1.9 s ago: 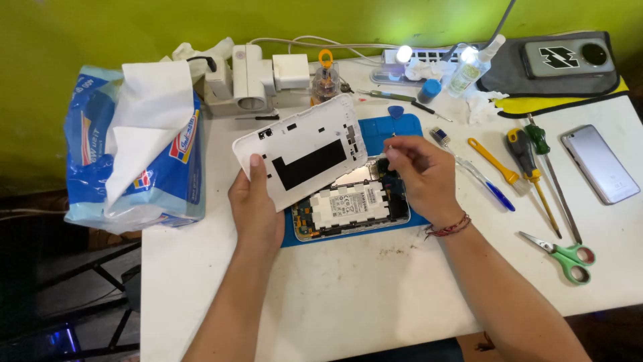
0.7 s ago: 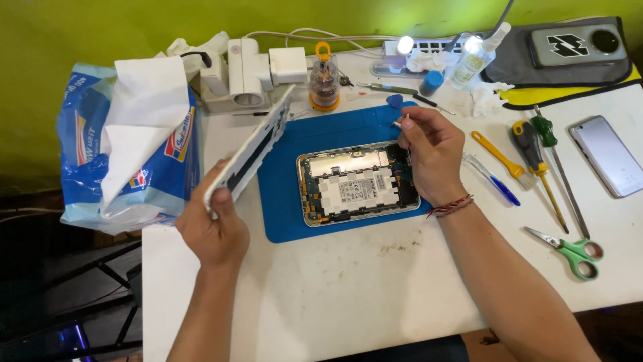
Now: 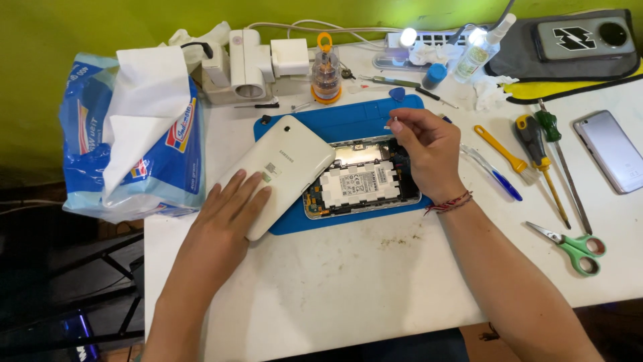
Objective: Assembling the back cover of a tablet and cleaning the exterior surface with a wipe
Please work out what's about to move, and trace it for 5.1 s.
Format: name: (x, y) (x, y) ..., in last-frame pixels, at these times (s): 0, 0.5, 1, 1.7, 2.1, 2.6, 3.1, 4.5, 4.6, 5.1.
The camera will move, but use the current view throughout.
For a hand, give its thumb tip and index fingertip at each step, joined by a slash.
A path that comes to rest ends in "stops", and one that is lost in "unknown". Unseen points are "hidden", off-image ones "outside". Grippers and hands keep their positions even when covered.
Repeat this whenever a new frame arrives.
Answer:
short silver side button: (388, 127) hidden hidden hidden (330, 218) (328, 221) (329, 224) (324, 215) (324, 215) hidden
long silver side button: (395, 120) hidden hidden (371, 234) stops
left hand: (239, 220)/(269, 189) (287, 242)/(280, 175) (342, 218)/(330, 190) (339, 223)/(330, 192) (335, 228)/(321, 184) (325, 229)/(317, 184) (327, 227)/(317, 185) (323, 213)/(322, 188) stops
right hand: (392, 122)/(392, 112) (355, 181)/(351, 170) (346, 213)/(341, 205) (358, 214)/(356, 207) (332, 223)/(335, 216) (333, 222)/(333, 220) (333, 227)/(335, 218) (326, 214)/(332, 206) (327, 213)/(330, 206) (378, 232)/(371, 226)

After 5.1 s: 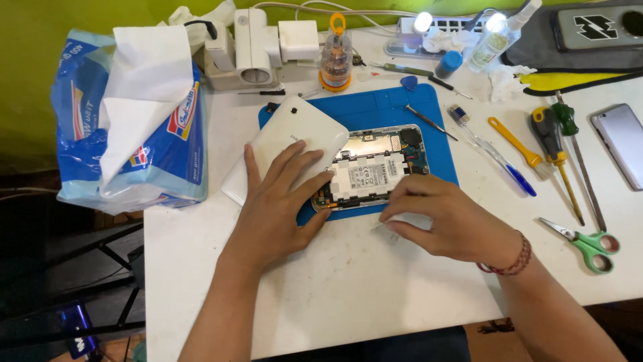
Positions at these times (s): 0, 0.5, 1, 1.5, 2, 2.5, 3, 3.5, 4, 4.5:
long silver side button: (379, 226) (373, 223) (365, 216) (351, 209) hidden hidden hidden (357, 202) (355, 203) hidden
left hand: (329, 210)/(331, 175) (334, 209)/(331, 172) (336, 214)/(330, 174) (348, 210)/(342, 185) (345, 204)/(342, 181) (343, 205)/(342, 182) (349, 203)/(342, 206) (359, 210)/(343, 202) (357, 200)/(343, 205) (349, 206)/(340, 205)
right hand: (388, 227)/(381, 221) (378, 225)/(376, 215) (372, 216)/(374, 211) (357, 210)/(362, 204) (353, 205)/(356, 197) (356, 203)/(357, 200) (353, 207)/(357, 202) (357, 208)/(360, 203) (358, 207)/(357, 196) (358, 210)/(359, 204)

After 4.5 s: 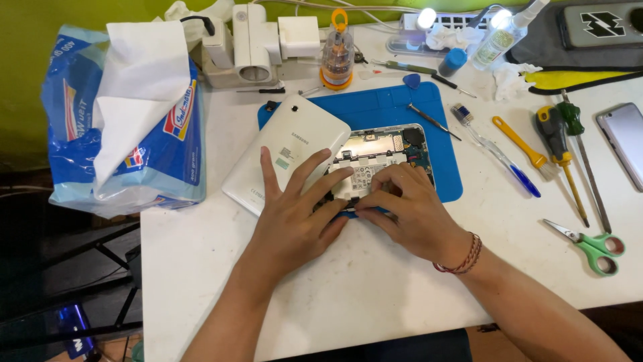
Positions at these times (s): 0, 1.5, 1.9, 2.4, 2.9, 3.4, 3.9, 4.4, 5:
white tablet back cover: (286, 155) (286, 155) (286, 155) (293, 155) (295, 157) (296, 155) (282, 145) (380, 164) (379, 164)
left hand: (350, 208)/(341, 206) (348, 204)/(341, 190) (347, 204)/(340, 184) (316, 204)/(301, 151) (311, 207)/(296, 151) (299, 207)/(286, 150) (247, 176)/(261, 159) (380, 273)/(364, 216) (349, 223)/(299, 137)
right hand: (359, 211)/(360, 205) (357, 208)/(357, 202) (356, 206)/(358, 203) (358, 210)/(361, 200) (358, 209)/(363, 200) (358, 209)/(363, 198) (366, 201)/(366, 192) (344, 241)/(358, 206) (425, 155)/(450, 110)

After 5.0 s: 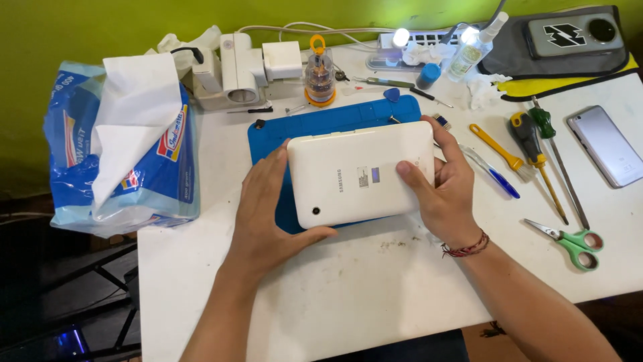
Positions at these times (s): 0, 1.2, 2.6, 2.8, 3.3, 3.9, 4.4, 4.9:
small metal precision screwdriver: (395, 120) (395, 120) (395, 120) (395, 120) (395, 120) (395, 120) (393, 131) (414, 115)
left hand: (336, 231)/(284, 152) (323, 223)/(292, 155) (319, 207)/(293, 157) (319, 207)/(297, 156) (314, 203)/(302, 163) (315, 204)/(301, 158) (316, 206)/(306, 162) (316, 205)/(302, 158)
right hand: (403, 164)/(425, 121) (390, 215)/(402, 132) (391, 212)/(398, 131) (392, 212)/(397, 129) (387, 208)/(396, 128) (385, 180)/(396, 124) (386, 193)/(402, 147) (386, 194)/(407, 147)

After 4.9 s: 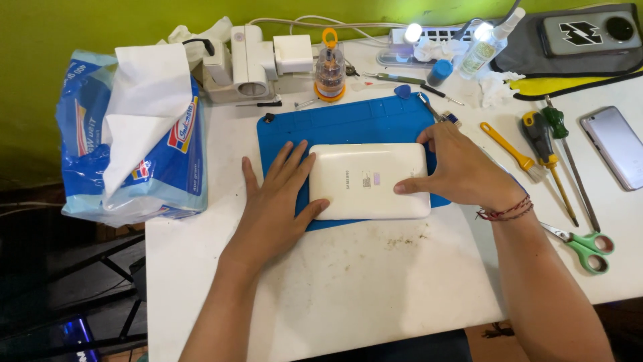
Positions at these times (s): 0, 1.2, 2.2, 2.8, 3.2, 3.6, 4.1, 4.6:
white tablet back cover: (369, 181) (375, 189) (367, 181) (362, 171) (363, 171) (356, 158) (352, 156) (350, 167)
left hand: (326, 200)/(313, 153) (328, 208)/(307, 203) (329, 210)/(319, 165) (315, 194)/(311, 185) (312, 186)/(311, 180) (302, 179)/(303, 175) (302, 180)/(302, 178) (337, 224)/(332, 203)
right hand: (397, 191)/(419, 144) (426, 169)/(426, 175) (408, 143)/(397, 157) (417, 130)/(402, 147) (423, 129)/(417, 146) (418, 128)/(400, 139) (415, 138)/(395, 144) (410, 134)/(402, 147)

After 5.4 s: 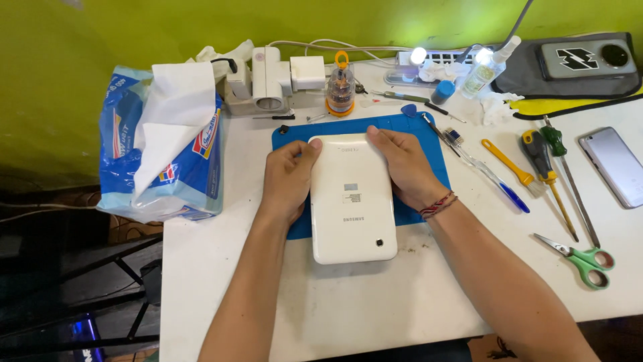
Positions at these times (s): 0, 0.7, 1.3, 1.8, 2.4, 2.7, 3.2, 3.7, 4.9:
white tablet back cover: (352, 198) (349, 216) (349, 220) (352, 220) (352, 220) (352, 220) (359, 204) (359, 182) (342, 188)
left hand: (315, 144)/(316, 158) (336, 160)/(332, 175) (340, 164)/(339, 174) (340, 162)/(342, 171) (343, 162)/(345, 171) (342, 161)/(345, 170) (329, 152)/(336, 153) (305, 141)/(312, 145) (313, 161)/(317, 163)
right hand: (365, 128)/(358, 148) (360, 148)/(360, 168) (354, 155)/(364, 173) (367, 145)/(366, 168) (359, 158)/(368, 169) (359, 156)/(366, 169) (367, 142)/(372, 163) (393, 133)/(360, 149) (364, 154)/(361, 165)

